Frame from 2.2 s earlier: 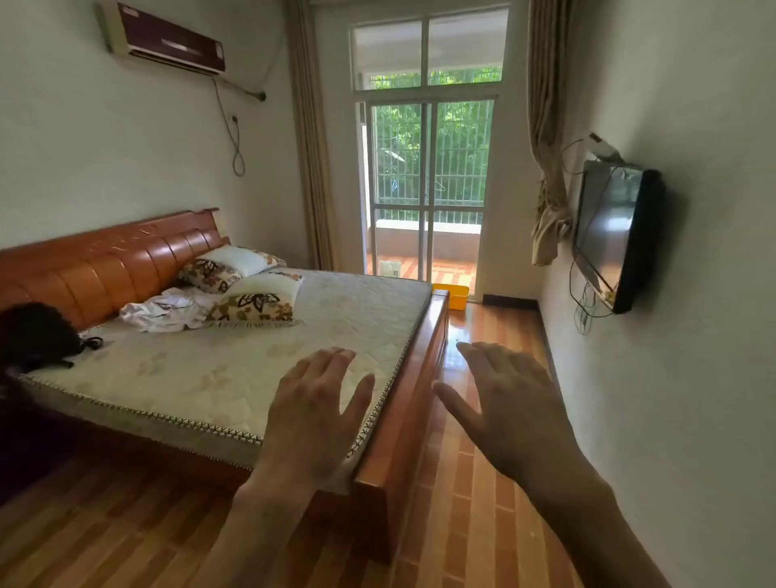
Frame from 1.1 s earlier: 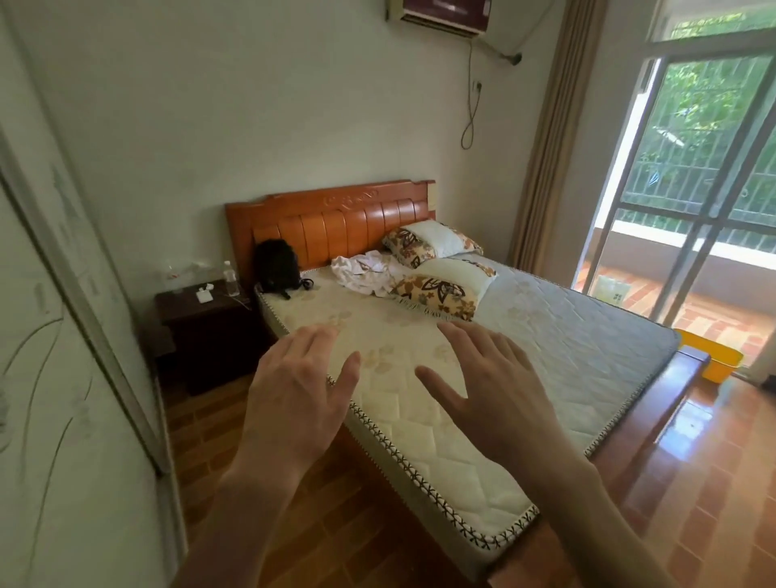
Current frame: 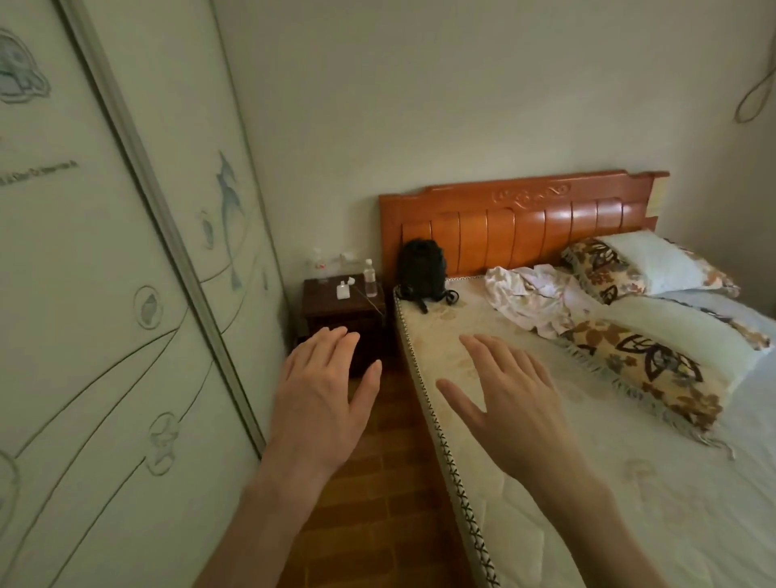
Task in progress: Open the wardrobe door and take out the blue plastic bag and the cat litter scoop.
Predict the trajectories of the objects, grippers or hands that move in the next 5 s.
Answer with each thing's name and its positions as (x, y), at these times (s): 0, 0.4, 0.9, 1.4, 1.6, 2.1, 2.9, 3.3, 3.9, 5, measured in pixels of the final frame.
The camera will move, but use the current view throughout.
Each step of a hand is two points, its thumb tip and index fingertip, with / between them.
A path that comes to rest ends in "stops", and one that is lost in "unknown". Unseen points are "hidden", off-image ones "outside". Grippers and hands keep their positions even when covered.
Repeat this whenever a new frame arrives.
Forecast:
white sliding wardrobe door with Sea Fever print: (79, 352) (79, 352) (79, 352) (79, 352) (79, 352) (79, 352) outside (5, 223) (73, 197) (95, 192)
left hand: (375, 364)/(355, 335) (298, 317)/(274, 303) (205, 276)/(184, 275) (133, 261)/(101, 256) (97, 266)/(60, 259) outside outside outside (4, 256)/outside (45, 249)/(2, 217)
right hand: (441, 378)/(462, 332) (354, 306)/(365, 274) (253, 266)/(255, 246) (167, 257)/(164, 241) (133, 260)/(122, 245) (47, 239)/(14, 207) outside outside (52, 230)/(40, 176) (93, 201)/(90, 168)

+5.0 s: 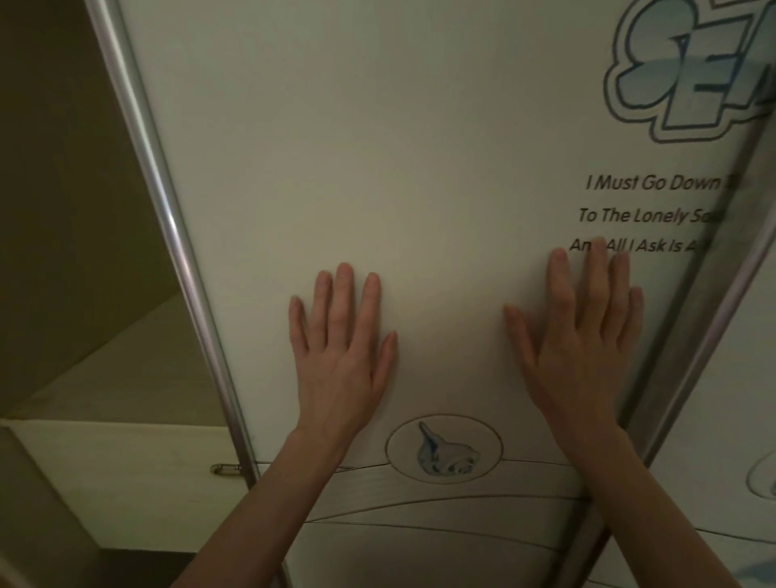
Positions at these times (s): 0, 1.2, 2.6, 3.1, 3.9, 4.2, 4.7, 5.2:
white sliding wardrobe door with Sea Fever print: (479, 303) (547, 261) outside stops
left hand: (385, 329)/(362, 278) (436, 366)/(424, 311) (175, 540)/(177, 503) outside outside outside outside outside
right hand: (522, 304)/(574, 256) (501, 352)/(529, 298) (263, 541)/(300, 493) outside/(294, 585) outside outside outside outside

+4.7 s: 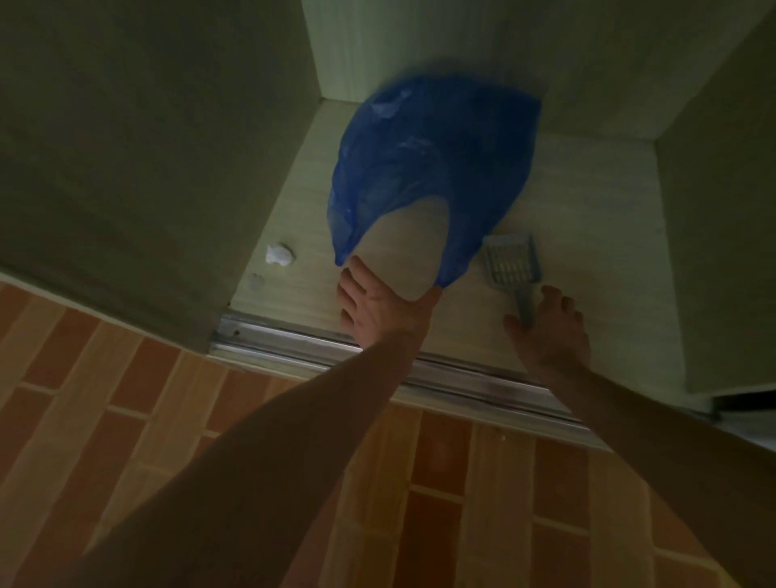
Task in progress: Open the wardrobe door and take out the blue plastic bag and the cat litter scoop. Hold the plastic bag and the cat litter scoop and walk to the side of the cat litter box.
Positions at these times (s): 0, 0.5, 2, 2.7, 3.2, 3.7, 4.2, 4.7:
blue plastic bag: (434, 158) (433, 163) (375, 222) (318, 181) hidden hidden hidden hidden
light blue slotted cat litter scoop: (514, 269) (516, 269) (472, 345) (492, 339) (693, 376) hidden hidden hidden
left hand: (440, 288)/(355, 259) (401, 287)/(356, 264) (431, 365)/(414, 371) (355, 359)/(341, 381) unknown
right hand: (506, 318)/(546, 296) (527, 312)/(539, 309) (491, 403)/(493, 387) (506, 380)/(512, 392) unknown

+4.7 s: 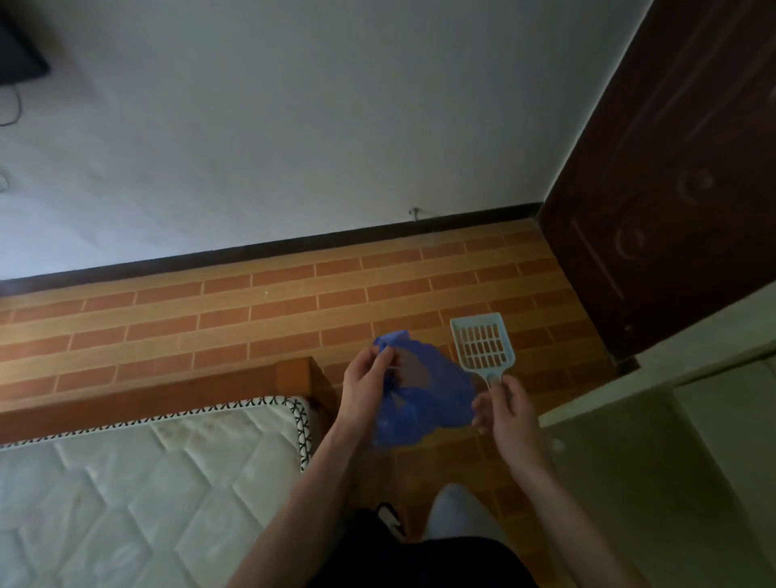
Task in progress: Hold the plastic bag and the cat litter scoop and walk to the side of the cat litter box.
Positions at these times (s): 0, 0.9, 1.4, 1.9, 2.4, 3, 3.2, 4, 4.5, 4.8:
blue plastic bag: (421, 394) (330, 202) (232, 176) (94, 157) outside outside outside outside outside outside
light blue slotted cat litter scoop: (484, 349) (375, 168) (251, 138) (113, 125) outside outside outside outside outside outside
left hand: (389, 351)/(397, 364) (280, 186)/(292, 204) (161, 165)/(181, 171) (43, 159)/(60, 156) outside outside outside outside outside outside
right hand: (493, 383)/(481, 382) (389, 178)/(386, 194) (266, 147)/(269, 158) (136, 133)/(151, 145) (9, 147)/(24, 158) outside outside outside outside outside

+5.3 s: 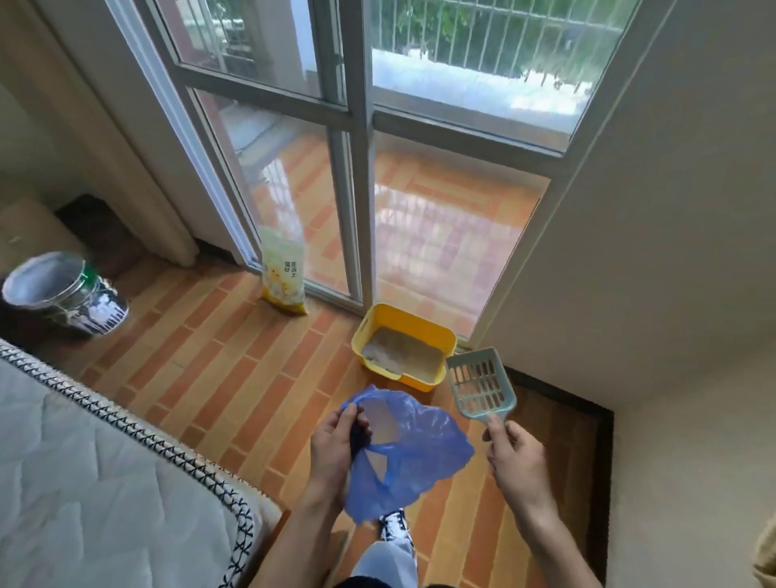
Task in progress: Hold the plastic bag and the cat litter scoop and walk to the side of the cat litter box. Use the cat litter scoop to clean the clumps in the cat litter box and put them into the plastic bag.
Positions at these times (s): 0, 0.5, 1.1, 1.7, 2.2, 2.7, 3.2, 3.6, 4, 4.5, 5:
blue plastic bag: (406, 451) (383, 362) (380, 377) (369, 384) (371, 387) (373, 383) (381, 391) (385, 401) (388, 399) (385, 387) (373, 396)
light blue slotted cat litter scoop: (481, 387) (442, 320) (406, 329) (390, 354) (377, 353) (383, 358) (431, 357) (426, 366) (429, 360) (399, 330) (379, 331)
left hand: (355, 411)/(363, 416) (347, 348)/(356, 354) (352, 372)/(361, 378) (373, 379)/(377, 386) (364, 376)/(371, 377) (355, 380)/(363, 381) (326, 395)/(332, 392) (345, 386)/(350, 389) (350, 376)/(359, 379) (360, 360)/(367, 365) (360, 355)/(364, 362)
right hand: (493, 414)/(481, 434) (451, 336)/(446, 359) (413, 336)/(416, 355) (396, 361)/(403, 374) (384, 362)/(386, 372) (389, 366)/(388, 378) (431, 369)/(427, 375) (428, 376)/(425, 387) (431, 368)/(428, 380) (405, 338)/(411, 350) (384, 333)/(391, 342)

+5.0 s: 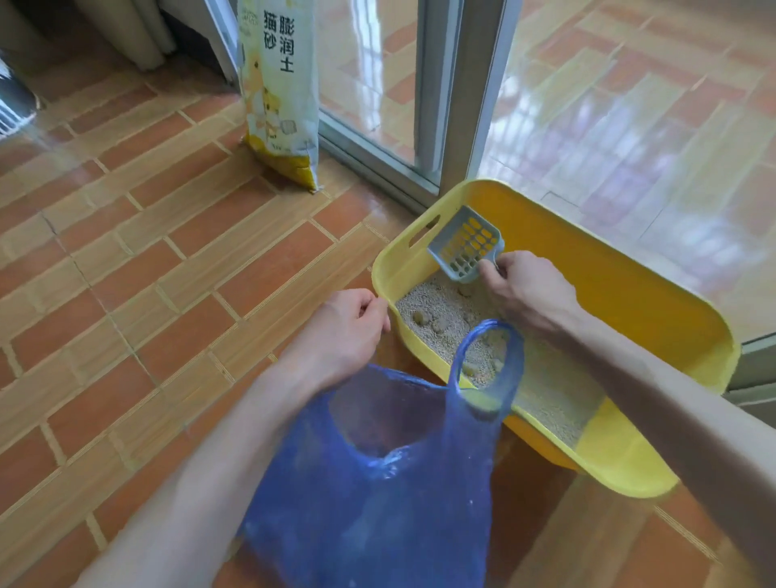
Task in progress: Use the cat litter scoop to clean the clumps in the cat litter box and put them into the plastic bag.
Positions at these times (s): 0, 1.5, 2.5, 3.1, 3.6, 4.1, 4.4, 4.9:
blue plastic bag: (382, 479) (381, 471) (365, 467) (378, 465) (380, 467) (371, 503) (379, 517) (359, 533)
light blue slotted cat litter scoop: (468, 246) (447, 301) (445, 311) (464, 310) (469, 306) (402, 396) (374, 424) (355, 440)
left hand: (379, 303)/(386, 331) (374, 288)/(388, 317) (359, 296)/(370, 323) (372, 278)/(380, 308) (378, 277)/(384, 307) (376, 283)/(375, 316) (388, 291)/(379, 328) (399, 305)/(392, 338)
right hand: (483, 256)/(499, 290) (466, 303)/(484, 316) (463, 326)/(468, 352) (482, 325)/(484, 354) (491, 321)/(493, 355) (431, 398)/(467, 420) (402, 422)/(431, 441) (381, 438)/(397, 436)

